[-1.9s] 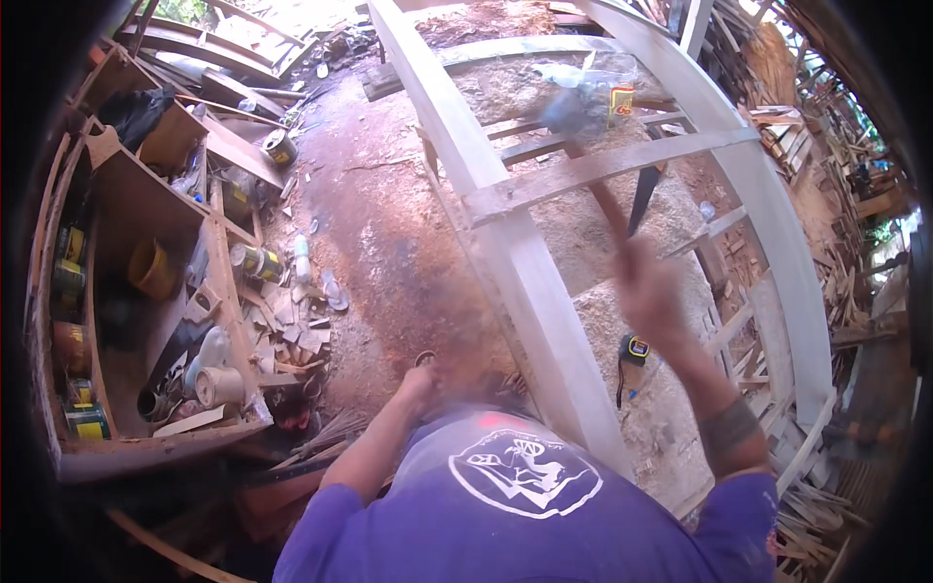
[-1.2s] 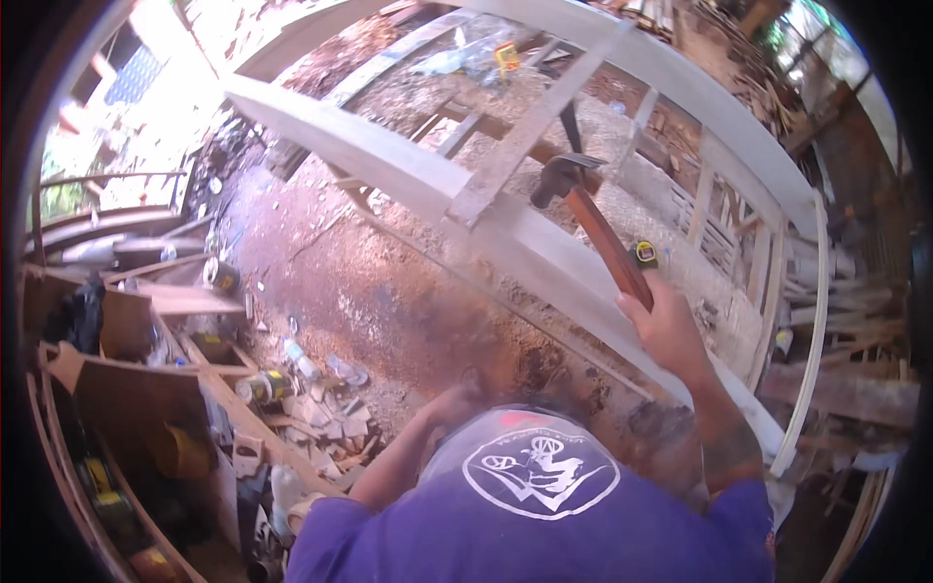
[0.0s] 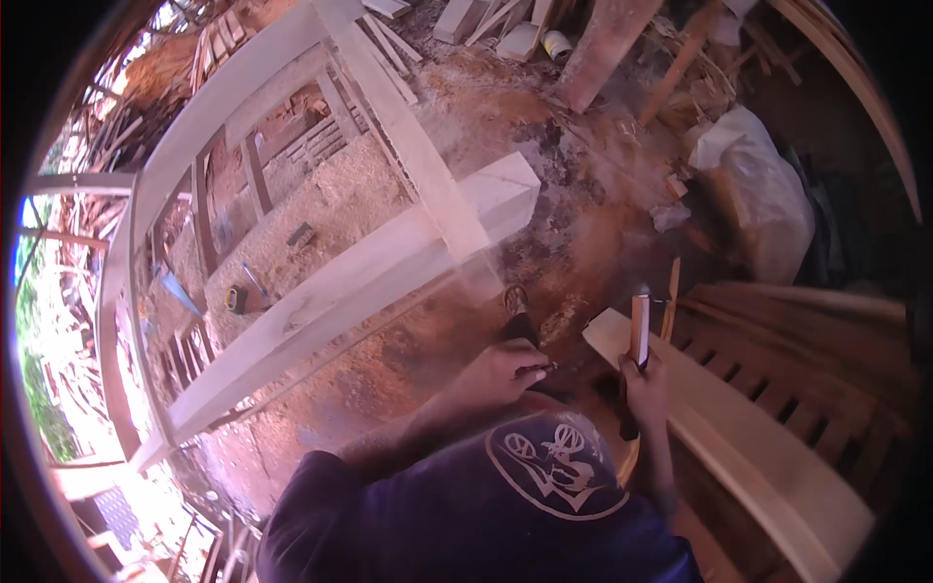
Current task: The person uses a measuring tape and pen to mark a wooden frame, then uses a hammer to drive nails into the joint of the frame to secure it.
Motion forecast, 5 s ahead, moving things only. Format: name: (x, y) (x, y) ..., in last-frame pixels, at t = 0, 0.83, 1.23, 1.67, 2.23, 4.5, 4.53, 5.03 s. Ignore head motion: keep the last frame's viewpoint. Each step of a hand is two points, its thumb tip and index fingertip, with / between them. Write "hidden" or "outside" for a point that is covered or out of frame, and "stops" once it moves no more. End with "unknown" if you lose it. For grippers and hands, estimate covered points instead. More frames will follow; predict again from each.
claw hammer with wooden handle: (640, 335) (521, 91) (481, 63) (475, 65) outside (498, 111) (506, 126) (506, 151)
metal nail: (542, 367) (474, 281) (431, 229) (415, 220) (421, 218) stops
left hand: (539, 369)/(543, 359) (453, 147)/(449, 144) (416, 242)/(409, 242) (416, 225)/(408, 225) (420, 225)/(408, 223) (460, 235)/(423, 258) (459, 239)/(422, 263) (457, 247)/(421, 266)
right hand: (626, 358)/(628, 362) (543, 109)/(551, 112) (512, 67)/(515, 67) (511, 60)/(510, 63) outside (508, 98)/(523, 108) (516, 111)/(531, 120) (515, 146)/(529, 149)

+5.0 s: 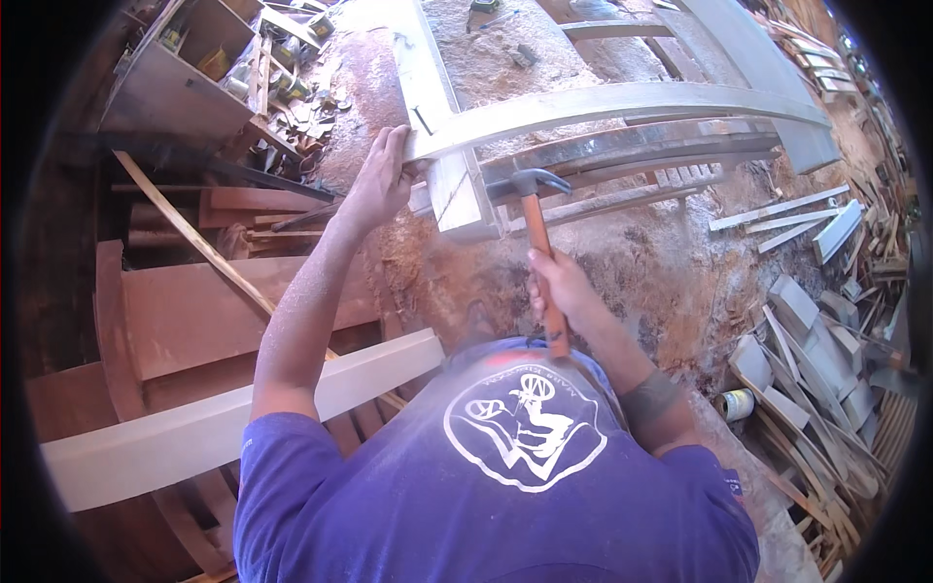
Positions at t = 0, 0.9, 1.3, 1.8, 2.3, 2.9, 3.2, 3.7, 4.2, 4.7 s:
claw hammer with wooden handle: (538, 236) (595, 215) (538, 235) (540, 233) (534, 244) (661, 220) (531, 234) (535, 233) (572, 202) (518, 206)
left hand: (422, 159)/(408, 127) (427, 158)/(409, 127) (425, 155)/(408, 127) (411, 118)/(408, 100) stops
right hand: (542, 247)/(540, 264) (589, 216)/(584, 239) (535, 251)/(535, 265) (540, 244)/(540, 265) (551, 248)/(553, 265) (641, 216)/(628, 230) (523, 250)/(527, 267) (530, 243)/(531, 262) (562, 204)/(551, 219) (512, 218)/(512, 233)

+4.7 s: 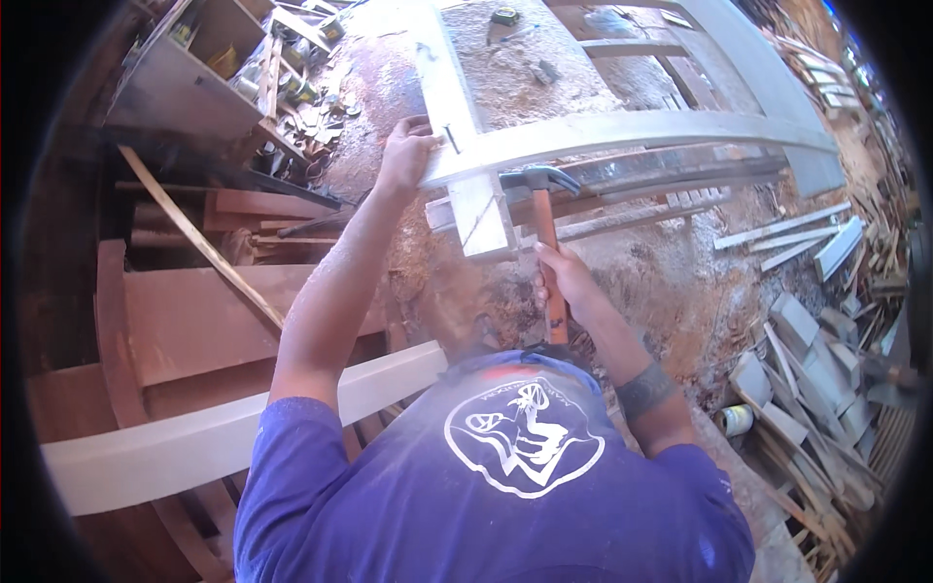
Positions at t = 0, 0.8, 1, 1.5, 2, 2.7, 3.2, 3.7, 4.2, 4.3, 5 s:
claw hammer with wooden handle: (545, 230) (742, 161) (728, 129) (680, 77) (660, 77) (630, 85) (602, 27) hidden hidden (525, 49) outside
right hand: (539, 243)/(537, 257) (746, 211)/(742, 205) (736, 175)/(731, 172) (693, 118)/(684, 120) (673, 121)/(664, 125) (647, 128)/(641, 129) (647, 90)/(640, 77) unknown

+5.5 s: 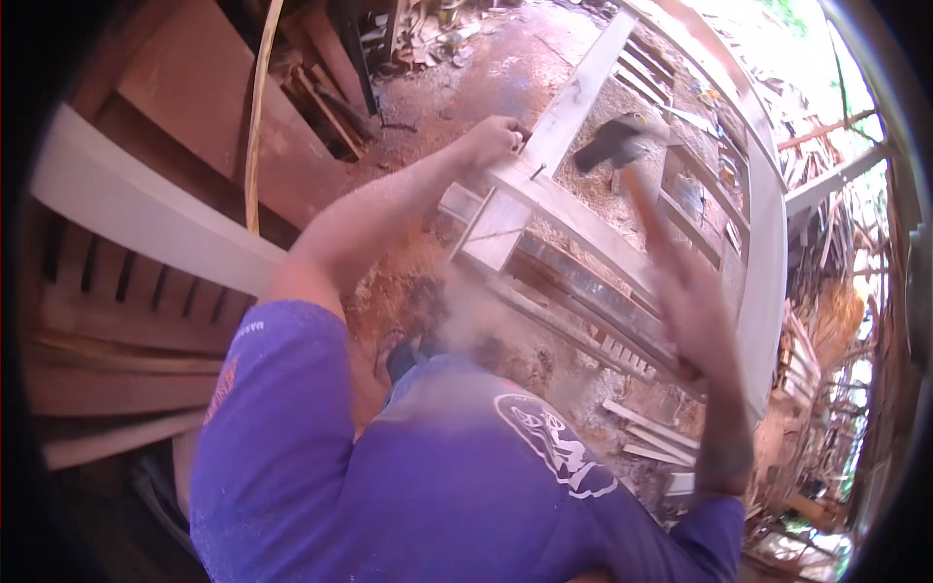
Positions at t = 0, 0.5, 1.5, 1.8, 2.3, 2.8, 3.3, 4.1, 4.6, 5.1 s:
claw hammer with wooden handle: (649, 219) (607, 249) (575, 246) (701, 309) (863, 428) (835, 417) (825, 329) (734, 281) (701, 215) (637, 180)
left hand: (519, 139)/(525, 141) (527, 142)/(539, 147) (532, 128)/(544, 138) (528, 125)/(541, 137) (530, 120)/(542, 136) (522, 109)/(536, 131) (517, 111)/(534, 137) (342, 323)/(336, 327) (349, 291)/(350, 294) (471, 162)/(483, 171)
right hand: (670, 263)/(674, 240) (628, 288)/(638, 281) (603, 269)/(622, 261) (850, 318)/(835, 292) (801, 351)/(795, 339) (847, 312)/(829, 308) (800, 330)/(777, 321) (655, 298)/(659, 304) (703, 260)/(702, 263) (644, 206)/(654, 203)

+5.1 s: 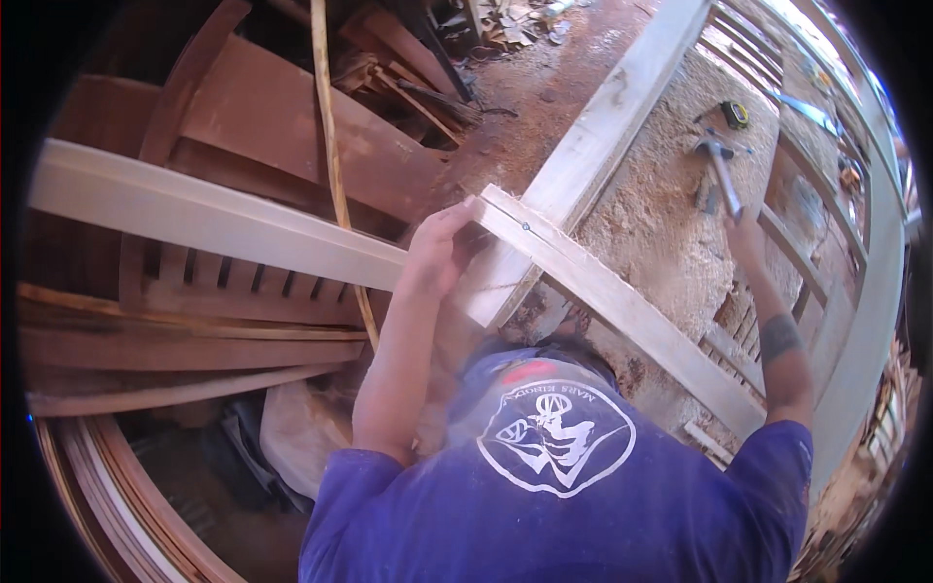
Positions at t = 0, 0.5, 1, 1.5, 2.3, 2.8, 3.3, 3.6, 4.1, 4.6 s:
claw hammer with wooden handle: (725, 181) (693, 182) hidden hidden hidden hidden hidden hidden hidden hidden
left hand: (464, 199)/(486, 201) (473, 196)/(494, 214) (393, 209)/(397, 224) (379, 188)/(383, 199) (443, 67)/(440, 72) (519, 20)/(517, 24) unknown
right hand: (729, 217)/(744, 212) (734, 235)/(729, 238) (639, 251)/(647, 300) (642, 263)/(643, 311) (688, 42)/(698, 54) outside unknown

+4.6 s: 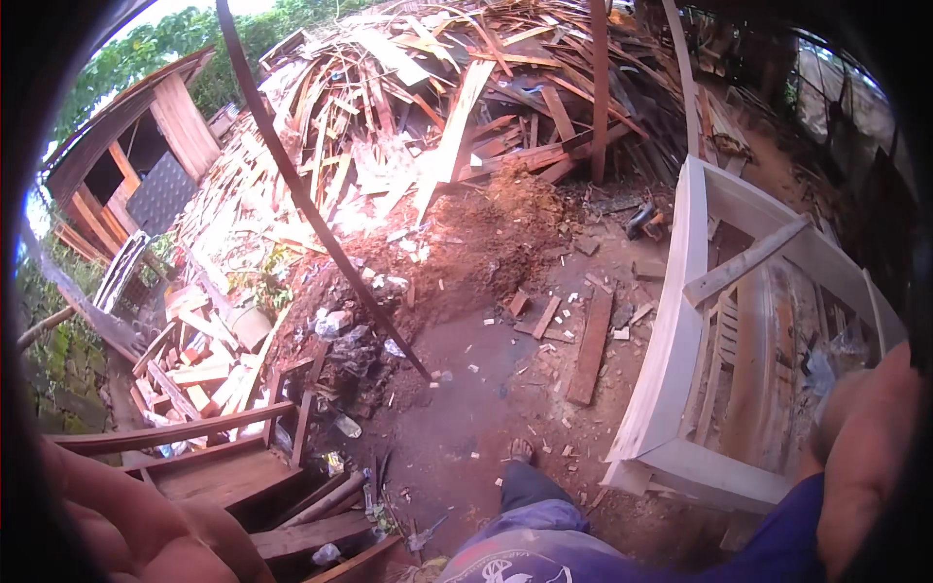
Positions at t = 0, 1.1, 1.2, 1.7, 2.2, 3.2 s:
left hand: (358, 539)/(295, 486) (511, 203)/(510, 207) (550, 165)/(549, 169) (568, 192)/(569, 197) (630, 147)/(628, 150) (721, 180)/(718, 183)
right hand: (789, 352)/(817, 326) (684, 162)/(687, 159) (699, 170)/(702, 169) (733, 148)/(736, 151) (736, 140)/(738, 142) (783, 186)/(784, 190)

